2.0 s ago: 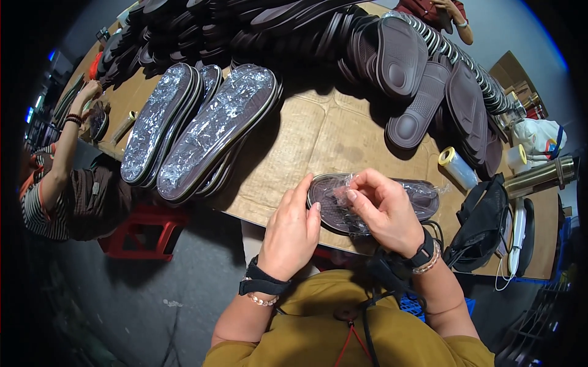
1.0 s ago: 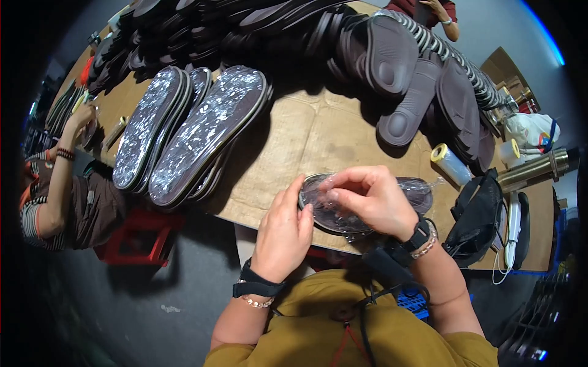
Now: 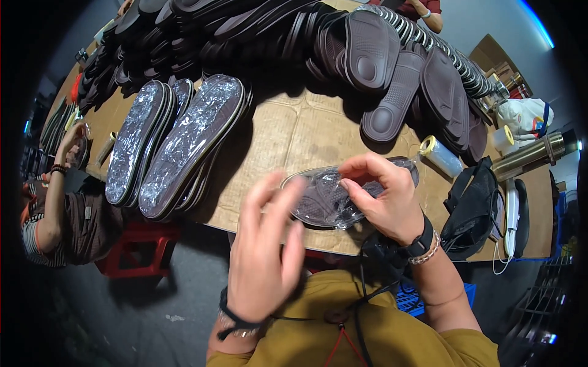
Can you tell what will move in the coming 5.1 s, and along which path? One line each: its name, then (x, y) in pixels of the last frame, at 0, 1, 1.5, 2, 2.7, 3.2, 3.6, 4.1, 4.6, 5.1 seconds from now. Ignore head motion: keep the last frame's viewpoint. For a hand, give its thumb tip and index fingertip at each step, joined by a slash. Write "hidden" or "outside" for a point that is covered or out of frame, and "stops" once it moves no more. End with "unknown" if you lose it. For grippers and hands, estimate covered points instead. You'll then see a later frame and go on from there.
dark brown shoe sole: (347, 193) (352, 187) (352, 188) (353, 189) (377, 186) (377, 186) (377, 186) (355, 182) (350, 184) (352, 189)
clear plastic film sheet: (342, 192) (345, 188) (340, 190) (342, 187) (370, 183) (361, 182) (354, 176) (360, 159) (356, 163) (359, 169)
left hand: (295, 217)/(291, 174) (303, 213)/(288, 165) (303, 214)/(288, 165) (304, 216)/(284, 166) (354, 182)/(373, 140) (344, 161)/(327, 155) (334, 139)/(316, 137) (368, 182)/(349, 172) (357, 181)/(342, 169) (357, 188)/(345, 172)
right hand: (346, 181)/(344, 170) (343, 193)/(340, 181) (332, 190)/(331, 189) (336, 188)/(326, 158) (409, 184)/(412, 183) (381, 221)/(386, 213) (381, 215)/(387, 212) (415, 177)/(419, 172) (402, 150)/(408, 159) (410, 154)/(409, 161)

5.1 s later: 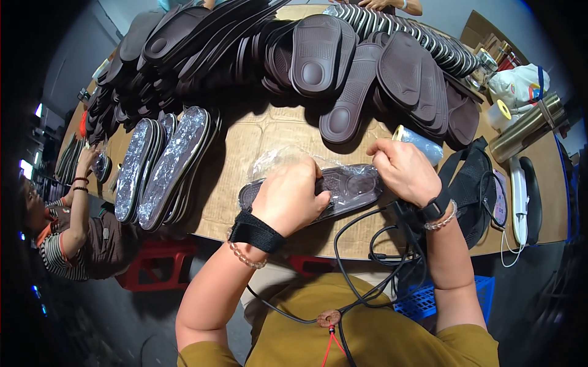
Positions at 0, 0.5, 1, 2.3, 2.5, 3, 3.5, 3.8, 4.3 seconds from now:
clear plastic film sheet: (323, 172) (318, 166) (322, 167) (331, 186) (326, 187) (314, 190) (294, 195) (294, 191) (296, 188)
left hand: (322, 190)/(310, 177) (326, 205)/(321, 201) (340, 191)/(348, 173) (320, 184)/(324, 184) (310, 203)/(309, 197) (302, 192)/(300, 186) (257, 229)/(219, 183) (276, 229)/(240, 182) (281, 228)/(248, 184)
right hand: (374, 149)/(379, 156) (375, 159)/(375, 157) (376, 163)/(376, 162) (389, 162)/(389, 159) (392, 158)/(390, 156) (312, 231)/(309, 186) (301, 224)/(305, 207) (302, 215)/(304, 210) (307, 214)/(310, 209)

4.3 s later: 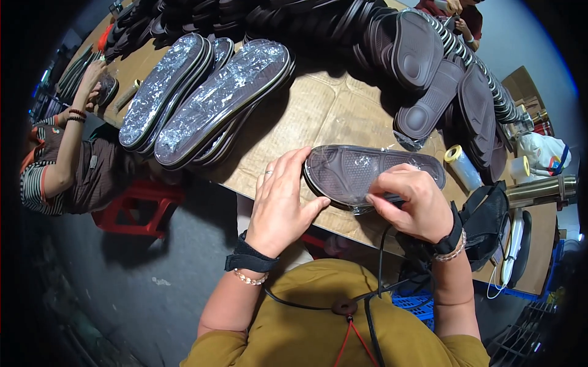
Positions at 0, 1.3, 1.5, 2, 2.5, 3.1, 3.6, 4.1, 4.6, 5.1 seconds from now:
clear plastic film sheet: (369, 169) (370, 172) (370, 171) (371, 171) (373, 169) (372, 165) (381, 169) (391, 173) (390, 169) (396, 163)
left hand: (324, 204)/(305, 146) (336, 202)/(309, 140) (337, 203)/(311, 139) (335, 201)/(310, 139) (335, 200)/(309, 139) (336, 201)/(311, 139) (386, 154)/(379, 147) (386, 173)/(353, 163) (377, 163)/(367, 157) (373, 174)/(363, 161)
right hand: (372, 199)/(378, 195) (368, 212)/(375, 206) (371, 195)/(382, 181) (376, 210)/(382, 206) (384, 201)/(391, 194) (375, 188)/(383, 184) (372, 203)/(378, 197) (376, 205)/(380, 199) (375, 194)/(386, 189) (377, 176)/(385, 163)

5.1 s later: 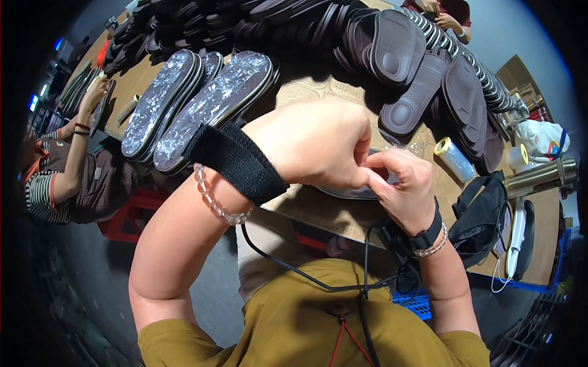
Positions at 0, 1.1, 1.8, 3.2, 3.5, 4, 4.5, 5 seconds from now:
clear plastic film sheet: (377, 158) (371, 161) (372, 167) (381, 165) (363, 159) (367, 162) (374, 163) (372, 161)
left hand: (353, 170)/(345, 158) (333, 166)/(343, 156) (346, 162)/(345, 152) (362, 170)/(362, 166) (385, 200)/(392, 183) (337, 117)/(319, 86) (330, 119)/(324, 117) (320, 126)/(311, 128)
right hand: (360, 172)/(366, 158) (412, 166)/(404, 158) (438, 174)/(440, 171) (416, 169)/(422, 157) (420, 167)/(427, 157) (423, 163)/(434, 130) (428, 149)/(431, 147) (442, 155)/(444, 157)

